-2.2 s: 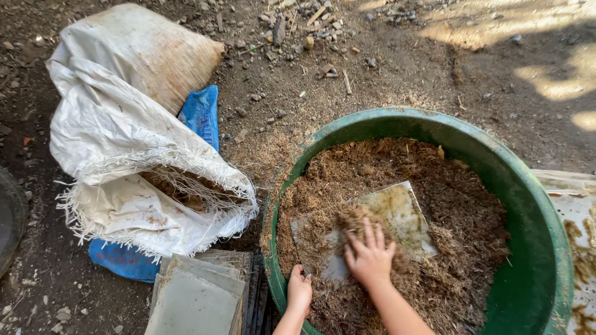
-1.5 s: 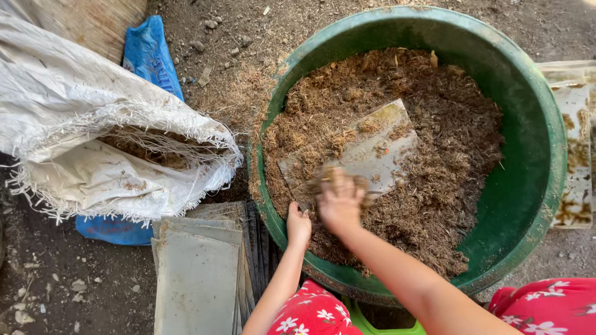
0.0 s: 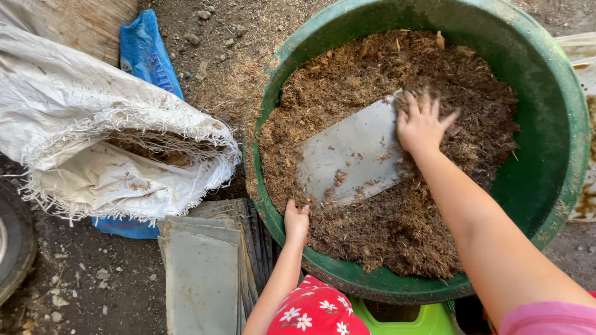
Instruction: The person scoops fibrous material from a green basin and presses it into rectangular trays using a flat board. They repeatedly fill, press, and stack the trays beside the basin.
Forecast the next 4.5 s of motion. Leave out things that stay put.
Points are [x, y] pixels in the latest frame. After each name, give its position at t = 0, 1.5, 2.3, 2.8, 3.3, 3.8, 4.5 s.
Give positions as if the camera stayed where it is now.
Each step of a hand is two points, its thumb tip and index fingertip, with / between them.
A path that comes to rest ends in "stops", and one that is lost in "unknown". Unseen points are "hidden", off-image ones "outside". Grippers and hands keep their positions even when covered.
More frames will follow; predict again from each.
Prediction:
translucent rectangular plastic sheet: [354, 156] [370, 143] [373, 143] [369, 144] [365, 144] [363, 141] [360, 134]
brown fibrous material: [391, 154] [355, 185] [356, 168] [362, 167] [379, 168] [386, 164] [382, 223]
left hand: [308, 204]/[291, 196] [307, 198]/[313, 197] [316, 209]/[317, 202] [323, 210]/[307, 199] [321, 208]/[305, 199] [320, 203]/[306, 193] [300, 175]/[307, 182]
right hand: [401, 112]/[408, 93] [320, 205]/[316, 184] [320, 201]/[304, 184] [294, 144]/[288, 123] [325, 138]/[324, 119] [417, 155]/[439, 135] [332, 192]/[333, 162]

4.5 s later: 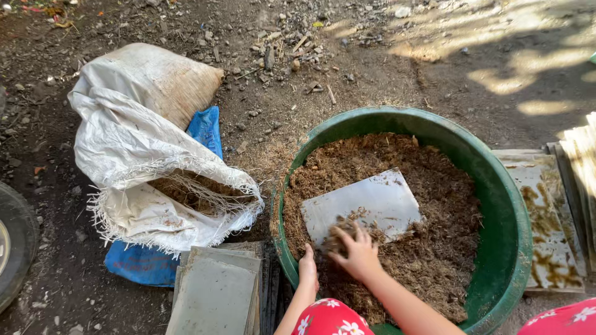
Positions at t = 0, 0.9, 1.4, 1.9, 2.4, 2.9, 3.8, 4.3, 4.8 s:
translucent rectangular plastic sheet: [361, 209] [362, 220] [354, 228] [353, 221] [357, 194] [388, 182] [348, 220] [354, 221] [347, 228]
brown fibrous material: [384, 228] [394, 195] [392, 206] [397, 208] [414, 234] [414, 234] [405, 241] [383, 205] [374, 192]
left hand: [308, 241]/[312, 252] [314, 274]/[306, 268] [316, 275]/[303, 268] [312, 274]/[298, 265] [314, 204]/[309, 200] [320, 180]/[332, 175] [307, 250]/[303, 246] [312, 265]/[298, 259] [313, 275]/[299, 271]
right hand: [337, 254]/[339, 227] [305, 242]/[307, 217] [388, 187]/[404, 173] [368, 233]/[366, 218] [396, 255]/[420, 241] [383, 293]/[396, 252] [390, 266]/[398, 244] [324, 255]/[321, 234] [362, 226]/[368, 210]

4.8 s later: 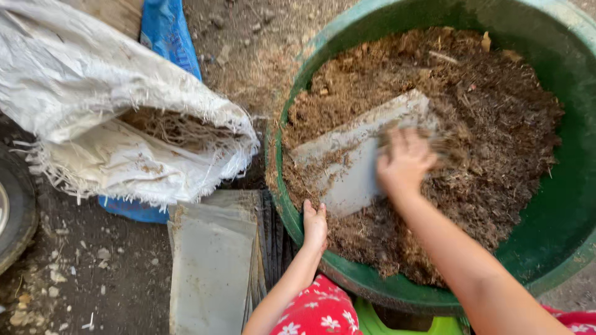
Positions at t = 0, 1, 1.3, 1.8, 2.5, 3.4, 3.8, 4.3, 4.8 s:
translucent rectangular plastic sheet: [363, 154] [375, 152] [380, 148] [384, 146] [375, 146] [374, 149] [368, 148] [365, 120] [335, 99]
brown fibrous material: [419, 154] [421, 157] [387, 169] [392, 167] [425, 165] [431, 156] [433, 173] [451, 197] [451, 197]
left hand: [323, 203]/[307, 196] [323, 200]/[311, 196] [331, 198]/[321, 188] [337, 202]/[320, 187] [298, 193]/[312, 189] [303, 194]/[312, 195] [310, 183]/[309, 183] [299, 133]/[303, 129] [280, 110]/[274, 88]
right hand: [383, 153]/[393, 132] [433, 138]/[446, 114] [324, 189]/[313, 166] [313, 166]/[301, 140] [314, 196]/[313, 172] [323, 145]/[315, 116] [433, 156]/[454, 131] [421, 193]/[436, 172] [412, 196]/[425, 178]

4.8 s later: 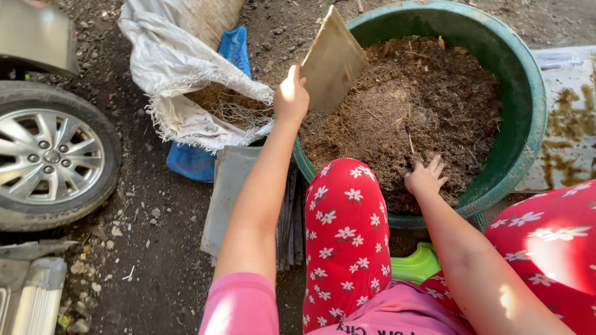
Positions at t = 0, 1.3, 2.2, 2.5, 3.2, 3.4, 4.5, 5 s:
translucent rectangular plastic sheet: [331, 63] [229, 201] [223, 192] stops
brown fibrous material: [400, 121] [400, 121] [391, 112] [392, 114] [387, 89] [383, 108] [384, 110] [382, 97]
left hand: [300, 79]/[297, 66] [246, 147]/[248, 145] [309, 157]/[292, 142] [310, 158]/[294, 141] [307, 155]/[301, 141] [314, 157]/[310, 145] stops
right hand: [405, 173]/[417, 161] [461, 139]/[470, 132] [465, 102]/[489, 106] [454, 104]/[476, 114] [389, 122]/[392, 119] [477, 117]/[491, 112] [441, 145]/[451, 151] [410, 118]/[420, 113]

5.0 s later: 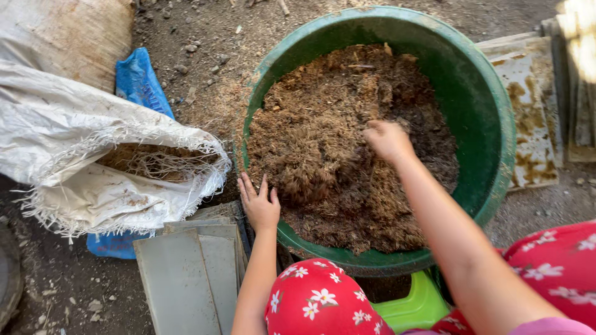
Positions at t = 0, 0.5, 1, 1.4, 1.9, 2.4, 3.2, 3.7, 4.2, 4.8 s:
left hand: [273, 188]/[266, 175] [273, 195]/[267, 179] [276, 183]/[268, 168] [286, 182]/[277, 169] [323, 181]/[312, 148] [306, 213]/[285, 210] [337, 216]/[307, 217] [351, 200]/[327, 186] [323, 188]/[306, 152] [302, 211]/[308, 178]
right hand: [366, 132]/[373, 122] [413, 157]/[426, 132] [397, 178]/[417, 159] [378, 159]/[382, 151] [321, 172]/[320, 139] [414, 146]/[424, 140] [392, 200]/[390, 209] [384, 176]/[373, 183] [321, 158]/[332, 129] [355, 155]/[356, 129]

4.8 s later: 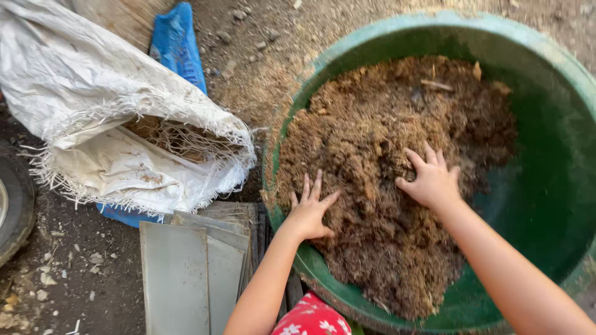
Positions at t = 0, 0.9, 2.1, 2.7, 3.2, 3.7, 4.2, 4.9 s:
brown fibrous material: [391, 177] [395, 183] [392, 170] [384, 167] [405, 185] [402, 185] [406, 191] [401, 184]
left hand: [323, 227]/[338, 191] [317, 108]/[311, 123] [389, 85]/[370, 95] [502, 230]/[453, 197] [322, 89]/[306, 99] [329, 98]/[325, 114] [337, 101]/[335, 123] [341, 85]/[327, 109]
right hand: [397, 178]/[405, 148] [354, 82]/[383, 88] [406, 80]/[406, 62] [494, 214]/[491, 173] [393, 95]/[390, 84] [360, 90]/[380, 84] [354, 108]/[378, 86] [346, 101]/[373, 95]

